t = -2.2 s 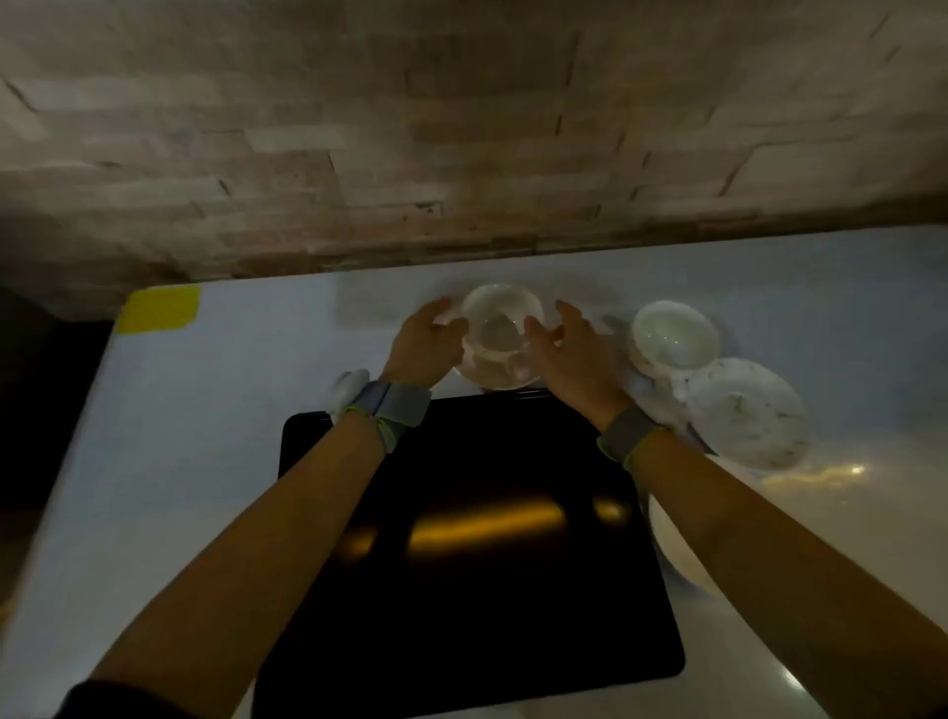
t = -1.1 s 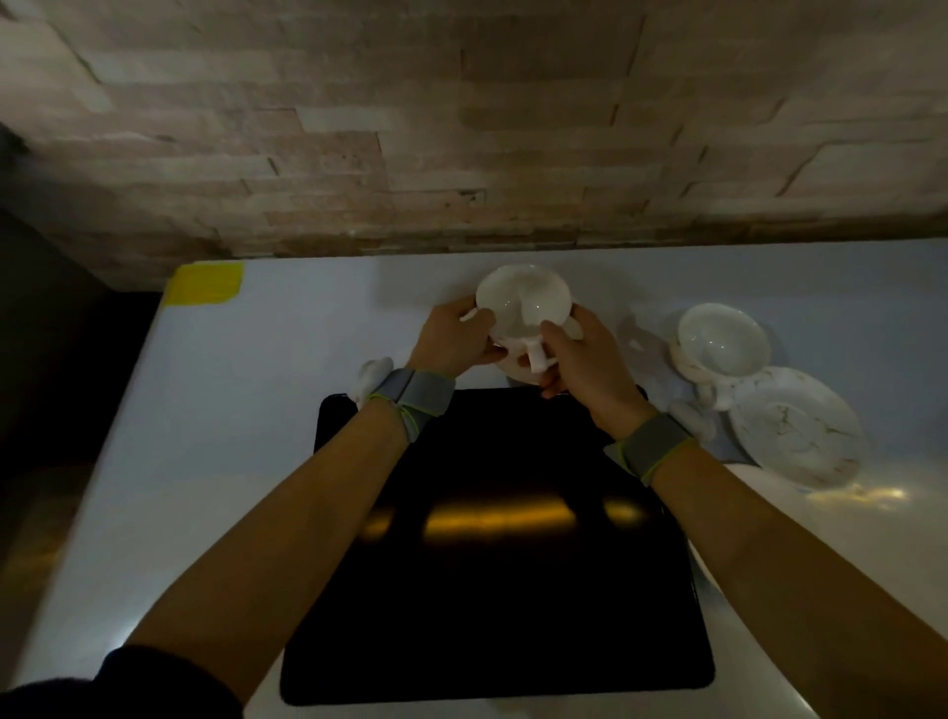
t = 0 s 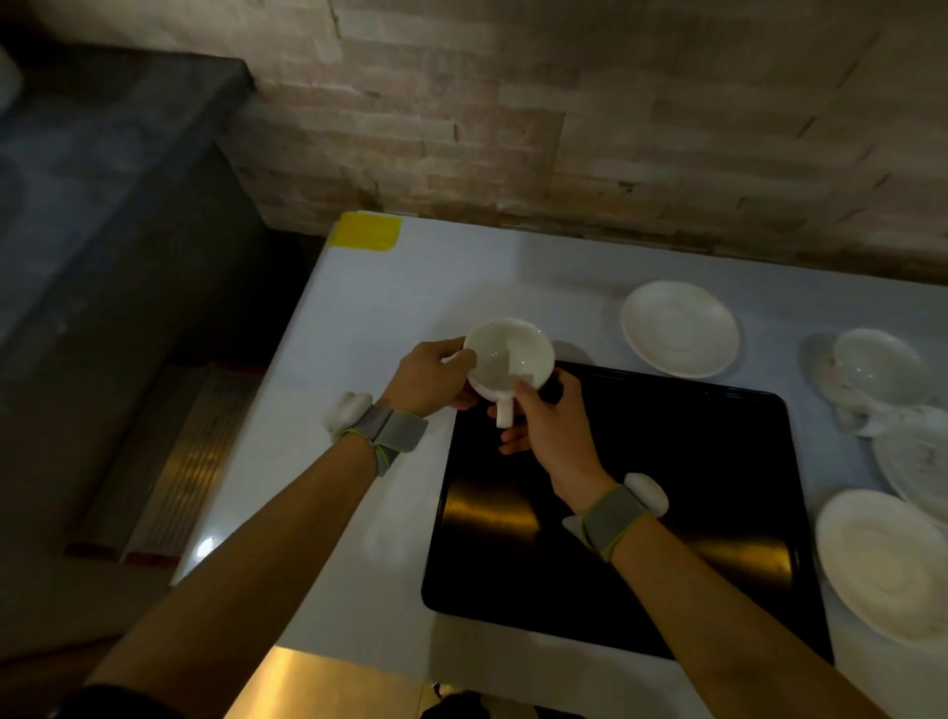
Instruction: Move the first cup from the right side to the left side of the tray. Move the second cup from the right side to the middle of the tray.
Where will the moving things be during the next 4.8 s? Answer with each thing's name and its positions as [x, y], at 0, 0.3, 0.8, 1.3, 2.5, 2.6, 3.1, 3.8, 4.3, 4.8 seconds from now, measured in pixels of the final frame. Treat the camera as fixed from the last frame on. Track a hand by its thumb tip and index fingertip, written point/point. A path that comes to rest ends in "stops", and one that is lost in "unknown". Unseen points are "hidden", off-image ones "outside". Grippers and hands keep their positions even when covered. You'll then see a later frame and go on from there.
white cup: [875, 372] [875, 372] [875, 372] [875, 372] [878, 371] [876, 371] [872, 372] [812, 346] [674, 352] [607, 374]
left hand: [469, 357]/[476, 343] [461, 365]/[471, 352] [467, 370]/[469, 355] [550, 341]/[548, 346] [866, 356]/[838, 332] [861, 360]/[839, 338] [847, 364]/[840, 340] [776, 343]/[794, 317] [642, 353]/[658, 325] [587, 385]/[568, 331]
right hand: [518, 378]/[542, 363] [510, 387]/[534, 372] [508, 393]/[534, 375] [648, 385]/[640, 388] [915, 398]/[916, 404] [912, 393]/[910, 397] [907, 395]/[906, 397] [850, 368]/[857, 355] [705, 374]/[711, 349] [626, 397]/[634, 374]

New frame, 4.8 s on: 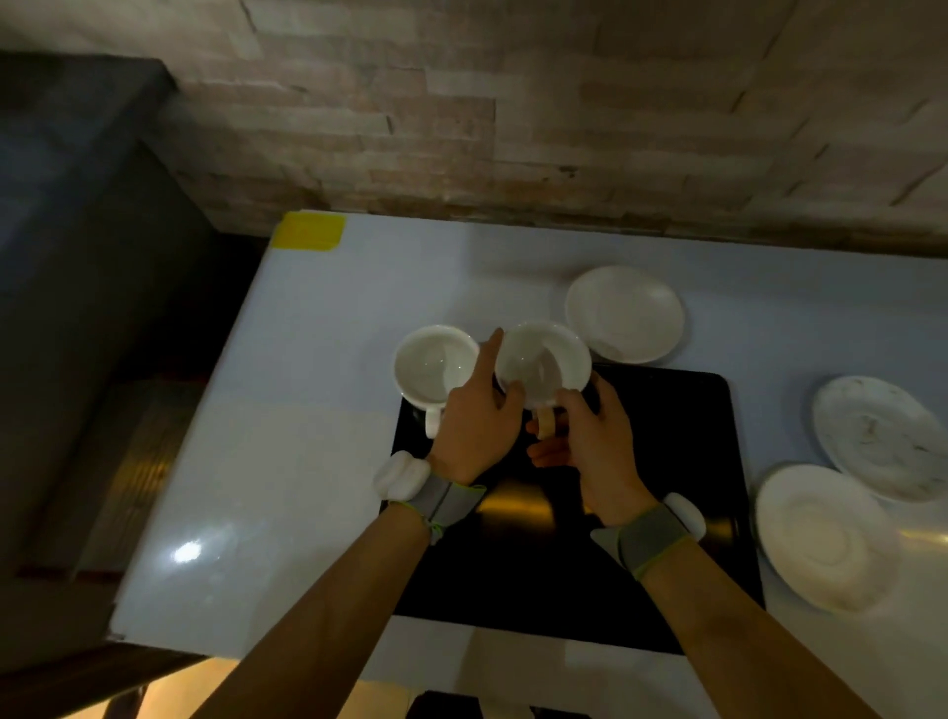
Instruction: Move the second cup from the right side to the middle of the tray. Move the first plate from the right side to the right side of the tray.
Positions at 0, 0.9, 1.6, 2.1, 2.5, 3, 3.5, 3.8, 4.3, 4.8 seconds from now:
gold-veined marble saucer: [881, 437] [881, 437] [881, 437] [881, 437] [881, 437] [872, 436] [871, 436] [857, 421] [760, 397] [668, 411]
left hand: [518, 378]/[498, 324] [508, 393]/[495, 346] [651, 376]/[646, 366] [817, 390]/[813, 375] [858, 391]/[845, 377] [844, 401]/[823, 385] [835, 396]/[821, 386] [819, 383]/[808, 375] [717, 371]/[709, 356] [620, 398]/[613, 372]
right hand: [558, 388]/[570, 363] [541, 397]/[561, 376] [696, 392]/[691, 392] [909, 433]/[916, 429] outside outside outside/[943, 474] [936, 446]/[929, 456] [830, 407]/[832, 423] [727, 409]/[736, 420]

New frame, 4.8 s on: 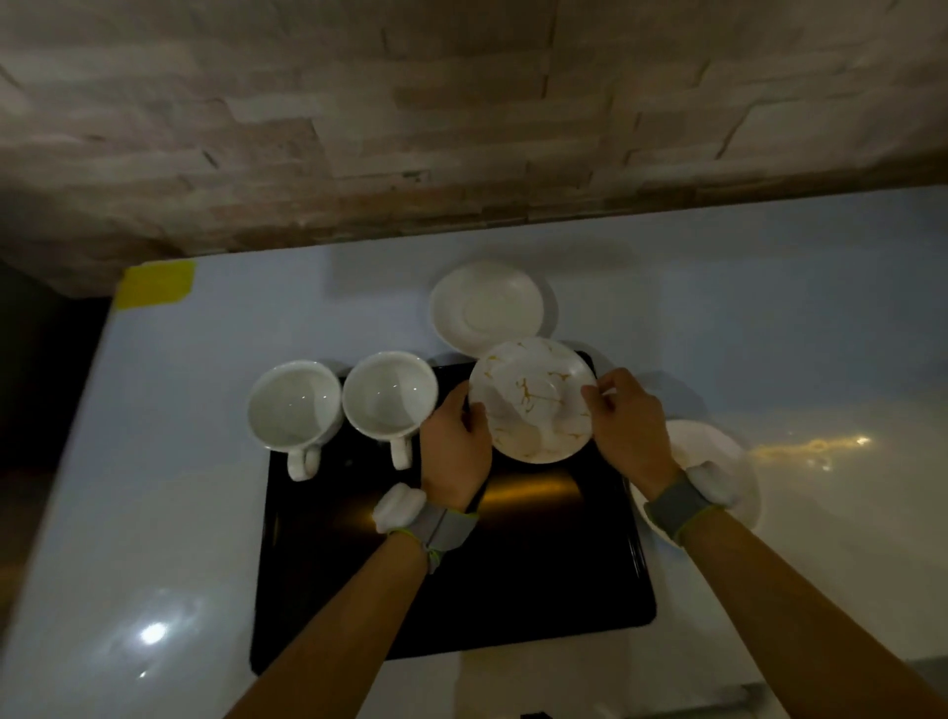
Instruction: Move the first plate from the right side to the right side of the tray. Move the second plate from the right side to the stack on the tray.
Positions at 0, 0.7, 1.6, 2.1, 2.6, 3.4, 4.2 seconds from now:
gold-veined marble saucer: [533, 399] [517, 421] [519, 431] stops
plain white saucer: [486, 307] [486, 307] [486, 307] [486, 307] [486, 309] [502, 299] [524, 384]
left hand: [477, 399]/[471, 374] [463, 427]/[454, 407] [459, 387]/[459, 391] [430, 306]/[432, 315] [438, 307]/[429, 301] [444, 301]/[448, 292] [458, 384]/[467, 369]
right hand: [587, 386]/[598, 394] [564, 405]/[582, 416] [576, 362]/[590, 373] [552, 314]/[567, 320] [529, 307]/[543, 308] [556, 299]/[563, 299] [583, 378]/[589, 373]

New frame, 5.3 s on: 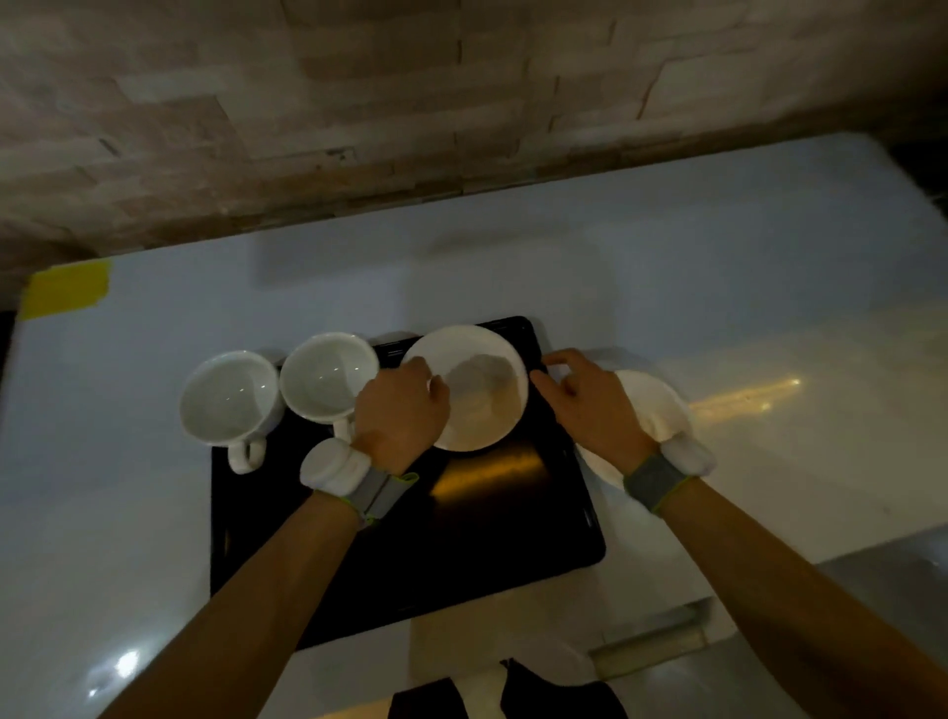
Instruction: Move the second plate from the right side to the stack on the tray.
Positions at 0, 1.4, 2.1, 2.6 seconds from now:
plain white saucer: [649, 415] [655, 415] [545, 377] [456, 383]
left hand: [435, 370]/[422, 373] [604, 377]/[596, 368] [490, 355]/[482, 339] [408, 375]/[399, 360]
right hand: [535, 372]/[543, 360] [683, 427]/[693, 429] [588, 372]/[598, 371] [504, 362]/[513, 354]

